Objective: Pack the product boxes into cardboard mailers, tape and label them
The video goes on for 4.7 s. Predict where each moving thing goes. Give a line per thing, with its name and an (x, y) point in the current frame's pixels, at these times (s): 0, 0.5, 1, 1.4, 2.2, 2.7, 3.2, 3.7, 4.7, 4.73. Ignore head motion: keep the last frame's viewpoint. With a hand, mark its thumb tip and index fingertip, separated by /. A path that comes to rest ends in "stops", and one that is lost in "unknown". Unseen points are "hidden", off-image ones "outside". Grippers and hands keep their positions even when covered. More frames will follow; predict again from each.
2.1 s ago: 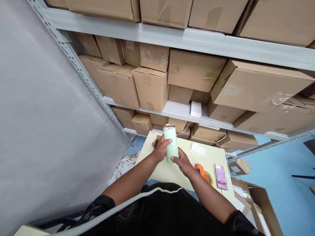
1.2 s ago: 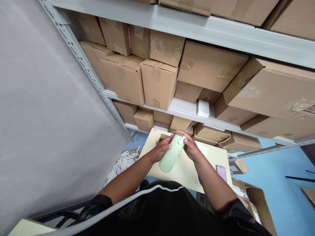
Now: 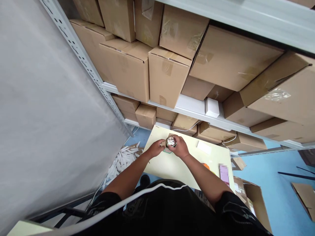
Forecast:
green and white product box: (167, 147) (170, 146) (172, 145) (172, 145) (165, 139) (160, 129) stops
left hand: (165, 148)/(167, 142) (165, 146)/(166, 144) (169, 149)/(172, 143) (170, 146)/(172, 142) (164, 147)/(161, 137) (157, 134)/(156, 128) (147, 158)/(146, 157) (143, 210)/(140, 206) unknown
right hand: (170, 146)/(171, 137) (174, 146)/(174, 140) (175, 148)/(176, 145) (174, 147)/(177, 141) (166, 145)/(167, 137) (160, 135)/(163, 128) (175, 155)/(175, 152) (169, 173)/(168, 171) outside unknown

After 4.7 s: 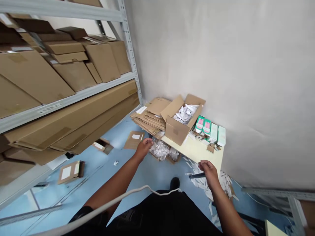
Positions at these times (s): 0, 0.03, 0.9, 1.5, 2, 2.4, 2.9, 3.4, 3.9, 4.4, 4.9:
brown cardboard mailer: (157, 106) (157, 106) (158, 100) (151, 88) (181, 92) (265, 171) outside outside outside outside outside
left hand: (154, 142)/(153, 141) (153, 140)/(152, 139) (155, 109)/(153, 112) (145, 99)/(144, 99) (164, 95)/(163, 94) (230, 142)/(227, 140) (280, 192)/(283, 193) outside outside outside outside
right hand: (201, 161)/(201, 162) (201, 159)/(201, 159) (199, 118)/(198, 120) (184, 123)/(185, 126) (205, 140)/(209, 140) outside outside outside outside outside outside

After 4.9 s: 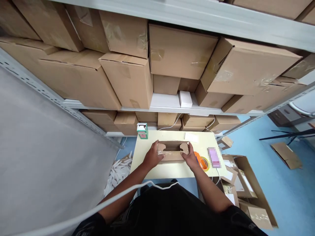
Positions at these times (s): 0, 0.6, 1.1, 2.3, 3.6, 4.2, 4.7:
brown cardboard mailer: (173, 151) (172, 152) (176, 151) (172, 153) (176, 157) (178, 158) (180, 158)
orange and blue tape dispenser: (201, 161) (201, 161) (198, 160) (181, 149) (173, 152) (173, 153) (174, 154)
left hand: (163, 155)/(159, 141) (161, 149)/(162, 144) (166, 150)/(167, 147) (164, 149)/(167, 148) (158, 156)/(160, 157) (167, 166)/(163, 144) (169, 167)/(167, 146)
right hand: (181, 152)/(188, 143) (184, 149)/(185, 143) (196, 158)/(197, 158) (181, 145)/(183, 151) (167, 150)/(175, 152) stops

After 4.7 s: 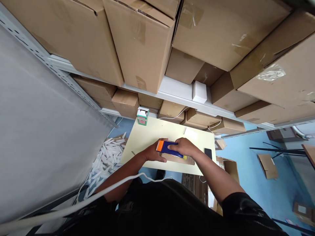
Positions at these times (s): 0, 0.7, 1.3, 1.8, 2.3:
brown cardboard mailer: (177, 155) (177, 149) stops
orange and blue tape dispenser: (171, 149) (202, 152) (207, 156) (202, 156) (197, 152)
left hand: (164, 163)/(166, 140) (164, 158)/(167, 137) (165, 156)/(168, 137) (164, 157)/(165, 137) (168, 148)/(163, 135)
right hand: (168, 147)/(175, 150) (202, 150)/(209, 155) (204, 153)/(209, 156) (202, 149)/(205, 156) (193, 153)/(193, 153)

